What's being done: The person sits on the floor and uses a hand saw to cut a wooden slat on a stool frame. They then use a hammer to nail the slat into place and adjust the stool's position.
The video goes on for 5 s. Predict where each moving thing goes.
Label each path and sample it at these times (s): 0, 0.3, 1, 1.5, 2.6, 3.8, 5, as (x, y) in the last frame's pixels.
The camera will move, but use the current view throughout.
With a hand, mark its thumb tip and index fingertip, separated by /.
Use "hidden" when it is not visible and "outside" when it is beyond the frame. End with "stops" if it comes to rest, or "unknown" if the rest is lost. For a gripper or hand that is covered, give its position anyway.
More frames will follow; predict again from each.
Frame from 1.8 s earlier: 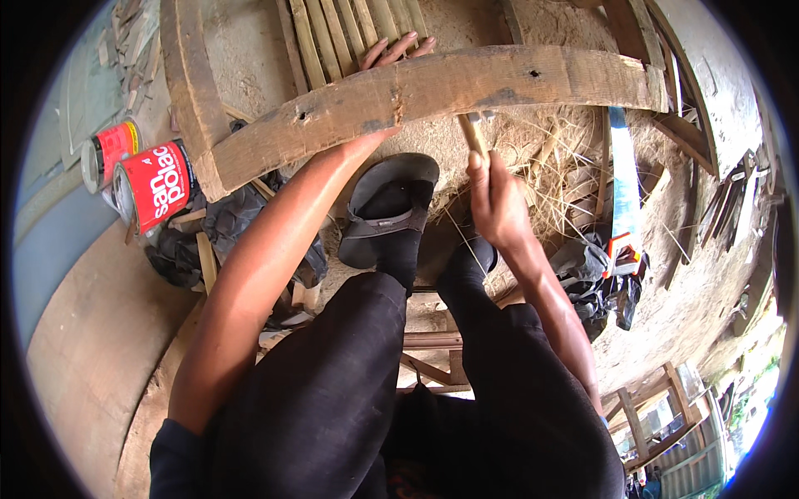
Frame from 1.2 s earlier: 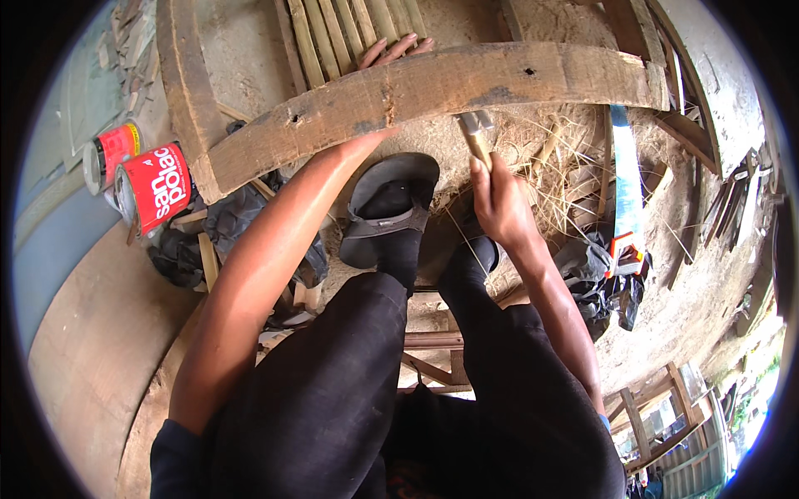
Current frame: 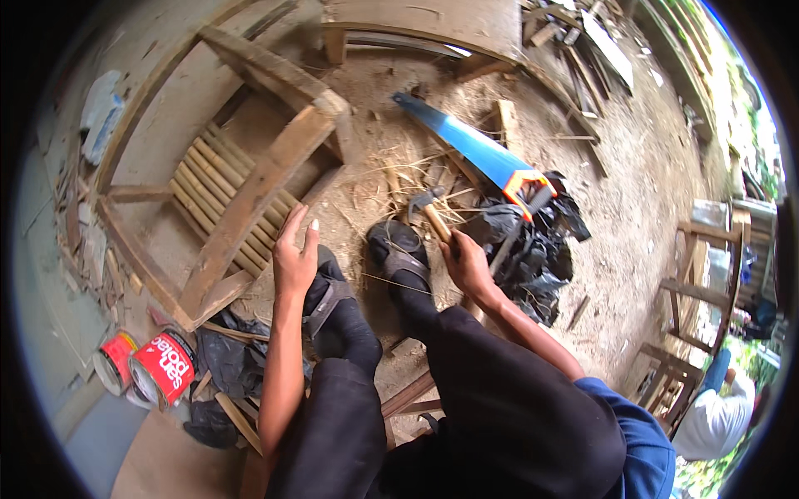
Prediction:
wooden-handled hammer: (433, 217) (436, 221) hidden hidden (455, 233) stops
small wooden stool with plywood top: (424, 22) (424, 22) (424, 22) (424, 22) (424, 22) (424, 22) outside
left hand: (315, 223)/(307, 207) (337, 254)/(336, 236) (216, 481)/(205, 461) (239, 491)/(226, 476) (244, 272)/(215, 200) (344, 119)/(306, 75) (296, 75)/(282, 114)
right hand: (444, 247)/(452, 236) (444, 216)/(453, 202) unknown

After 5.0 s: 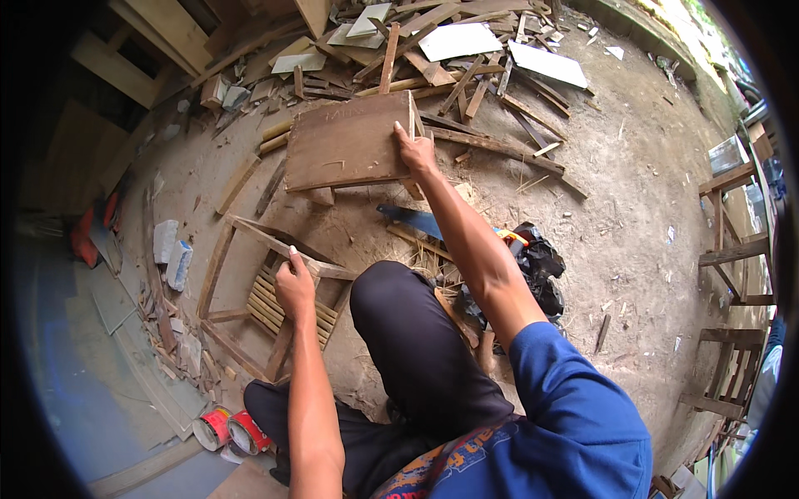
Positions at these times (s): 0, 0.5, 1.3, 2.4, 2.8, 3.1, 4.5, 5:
small wooden stool with plywood top: (350, 141) (450, 110) (524, 163) stops
long dark wooden slat: (449, 125) (449, 125) (449, 125) (370, 103) (407, 66) (377, 96) stops
thick bamboo pole: (280, 128) (280, 128) (280, 128) (280, 128) (280, 128) (338, 106) (256, 20) outside
left hand: (295, 248)/(299, 265) (299, 245)/(301, 265) (284, 229)/(263, 227) (306, 215)/(301, 231) (307, 215)/(301, 230) (296, 235)/(290, 251) (301, 230)/(300, 240) (331, 301)/(300, 293)
right hand: (395, 125)/(401, 150) (522, 102)/(515, 114) (536, 156)/(564, 142) (410, 113)/(411, 109) (429, 76)/(433, 71) (362, 113)/(360, 106) (262, 48)/(280, 27) outside

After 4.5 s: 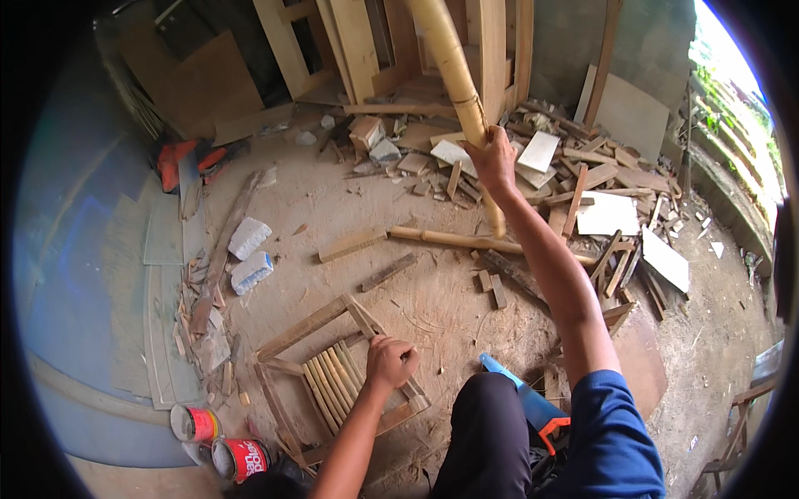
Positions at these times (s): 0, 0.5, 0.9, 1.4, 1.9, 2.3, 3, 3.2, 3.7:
blue hand saw with orange handle: (529, 399) (529, 399) (529, 399) (529, 399) (529, 399) (529, 399) (529, 399) (529, 399) (551, 402)
thick bamboo pole: (467, 106) (535, 108) (489, 220) (346, 418) outside outside (261, 462) (262, 454) (226, 444)
machete with wooden handle: (529, 478) (529, 478) (529, 478) (529, 478) (529, 478) (529, 478) (533, 460) (527, 469) (541, 466)
left hand: (415, 350)/(407, 357) (408, 426)/(381, 403) (399, 417)/(379, 413) (359, 459)/(333, 404) outside outside outside/(190, 460) outside/(181, 447) (174, 471)/(204, 424)
right hand: (463, 144)/(487, 131) (562, 66)/(557, 81) (614, 188)/(596, 194) (473, 343)/(444, 345) outside/(406, 497) (489, 468)/(499, 466) (517, 465)/(534, 464) (512, 480)/(532, 484) (514, 474)/(516, 475)

